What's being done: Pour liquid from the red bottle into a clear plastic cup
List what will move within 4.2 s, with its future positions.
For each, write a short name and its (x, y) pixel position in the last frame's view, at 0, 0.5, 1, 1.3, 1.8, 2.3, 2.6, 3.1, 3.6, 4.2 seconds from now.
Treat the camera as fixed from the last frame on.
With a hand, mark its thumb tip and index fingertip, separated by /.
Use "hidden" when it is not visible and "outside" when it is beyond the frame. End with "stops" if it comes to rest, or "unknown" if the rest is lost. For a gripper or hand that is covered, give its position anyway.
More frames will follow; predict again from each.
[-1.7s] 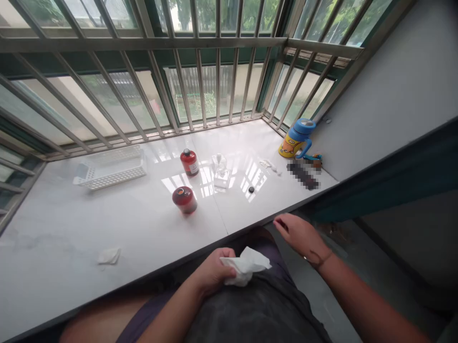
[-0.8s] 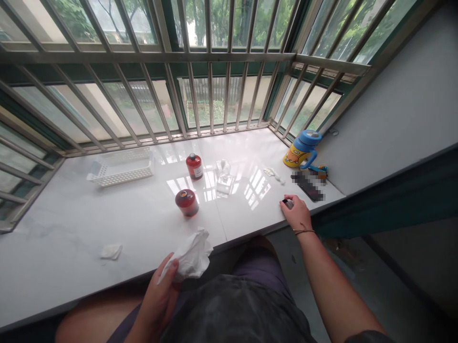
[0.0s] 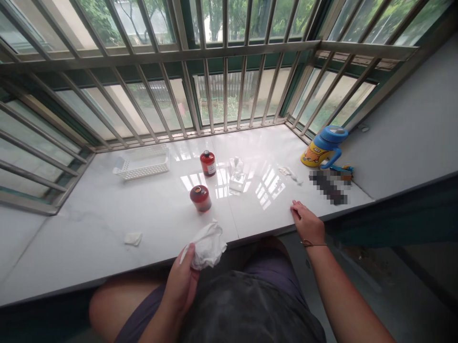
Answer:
large white tissue: (208, 246) (191, 242) (177, 238) (176, 240) (176, 240) (176, 237) (186, 234) (203, 229) (221, 231) (221, 226)
left hand: (193, 243)/(200, 241) (197, 256)/(203, 254) (196, 258)/(199, 247) (196, 271)/(199, 249) (180, 272)/(183, 272) (193, 256)/(190, 235) (212, 254)/(199, 227) (231, 248)/(219, 222) (223, 236)/(218, 217) (225, 224)/(223, 211)
right hand: (293, 209)/(289, 208) (279, 216)/(275, 211) (202, 255)/(188, 247) (174, 254)/(166, 248) (171, 257)/(169, 234) (185, 245)/(178, 227) (196, 242)/(191, 224) (213, 236)/(208, 218) (244, 243)/(240, 232) (245, 261)/(238, 256)

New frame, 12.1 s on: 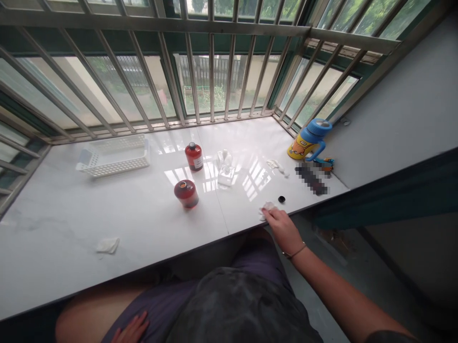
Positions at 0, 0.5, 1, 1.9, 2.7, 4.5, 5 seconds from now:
large white tissue: (268, 211) (268, 238) (212, 270) (204, 278) (105, 210) stops
red bottle: (186, 194) (186, 194) (186, 194) (186, 194) (186, 194) (187, 205) (186, 206)
right hand: (269, 220)/(259, 211) (270, 241)/(264, 234) (222, 258)/(213, 256) (226, 262)/(217, 268) (251, 213)/(247, 210) (279, 170)/(283, 168) (280, 170)/(283, 169)

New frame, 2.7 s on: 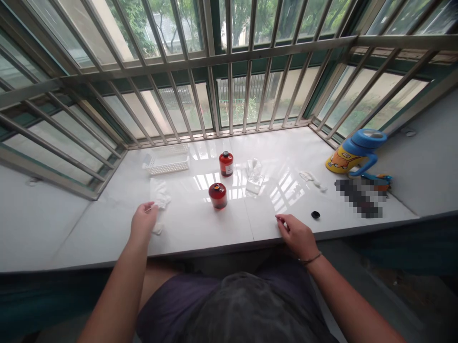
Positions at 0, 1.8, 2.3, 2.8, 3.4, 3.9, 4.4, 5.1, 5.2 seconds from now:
red bottle: (218, 196) (219, 204) stops
clear plastic cup: (254, 184) (254, 184) (254, 184) (254, 184) (254, 184) (254, 184) (266, 180) (254, 244) (252, 243)
thin white wick: hidden hidden (313, 181) (284, 173) (256, 168) (253, 172) (267, 171) (264, 230) (262, 231)
left hand: (161, 205)/(156, 206) (228, 207)/(216, 196) (229, 207)/(216, 197) (229, 207)/(216, 196) (228, 207)/(216, 196) (228, 207)/(216, 196) (230, 209)/(212, 194) (260, 257)/(253, 227) (256, 255)/(248, 229)
right hand: (279, 222)/(276, 219) (314, 182)/(319, 180) (316, 182)/(320, 182) (290, 179)/(290, 174) (263, 172)/(257, 175) (266, 173)/(266, 156) (258, 186)/(271, 162) (263, 261)/(263, 219) (263, 260)/(265, 219)

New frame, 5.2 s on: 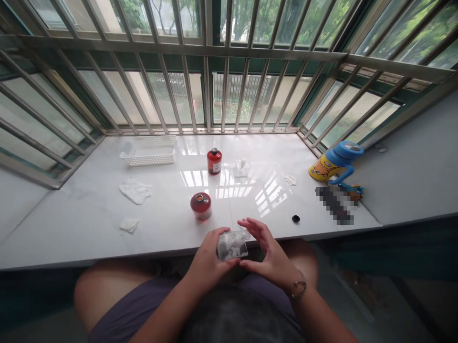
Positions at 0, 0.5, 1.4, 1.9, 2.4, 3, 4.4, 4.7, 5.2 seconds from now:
black bottle cap: (296, 219) (296, 219) (296, 219) (296, 219) (296, 219) (296, 219) (296, 216) (270, 210) (227, 205)
red bottle: (201, 206) (201, 206) (201, 206) (201, 206) (201, 206) (201, 206) (201, 204) (210, 206) (224, 212)
clear plastic cup: (233, 245) (226, 247) (224, 247) (227, 252) (228, 250) (256, 192) (266, 173) stops
thin white wick: (243, 233) (236, 237) (233, 238) (238, 246) (237, 246) (262, 184) (269, 165) stops
left hand: (235, 258)/(230, 230) (229, 259)/(222, 233) (227, 259)/(220, 233) (230, 264)/(226, 238) (228, 249)/(223, 231) (213, 254)/(216, 247) (211, 208)/(197, 191) (220, 210)/(208, 194) (231, 216)/(224, 198)
right hand: (241, 264)/(247, 221) (245, 253)/(247, 224) (240, 255)/(243, 226) (231, 256)/(241, 233) (228, 250)/(250, 246) (254, 187)/(265, 180) (293, 218)/(296, 213) (267, 214)/(272, 206) (232, 211)/(225, 198)

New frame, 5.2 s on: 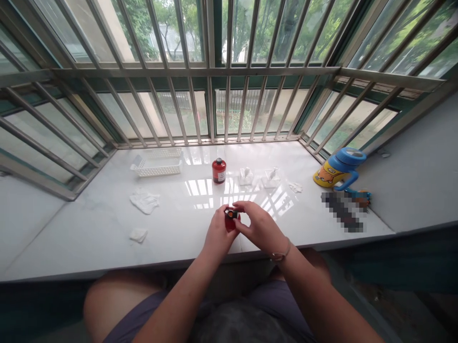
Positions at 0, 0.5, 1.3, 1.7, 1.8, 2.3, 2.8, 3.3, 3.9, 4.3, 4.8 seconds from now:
black bottle cap: (233, 213) (229, 214) (231, 213) (230, 214) (230, 214) (250, 200) (293, 179) stops
red bottle: (230, 221) (230, 220) (231, 221) (232, 220) (231, 220) (240, 211) (284, 189) stops
red bottle: (219, 171) (219, 171) (219, 171) (219, 171) (219, 171) (219, 171) (219, 171) (219, 171) (203, 189) (210, 187) (212, 188)
left hand: (237, 224)/(230, 207) (238, 225)/(229, 207) (238, 225)/(229, 206) (236, 224)/(229, 207) (236, 224)/(228, 207) (240, 235)/(227, 212) (196, 248)/(195, 252) (182, 271)/(178, 286) (202, 287)/(198, 302) (203, 287)/(200, 302) (205, 288)/(203, 301)
right hand: (238, 220)/(232, 207) (234, 221)/(237, 202) (240, 222)/(245, 203) (233, 219)/(237, 207) (233, 218)/(239, 212) (250, 202)/(260, 202) (290, 180)/(298, 177) (233, 172)/(232, 165) (204, 179)/(200, 178) (208, 180)/(205, 179) (242, 169)/(241, 167)

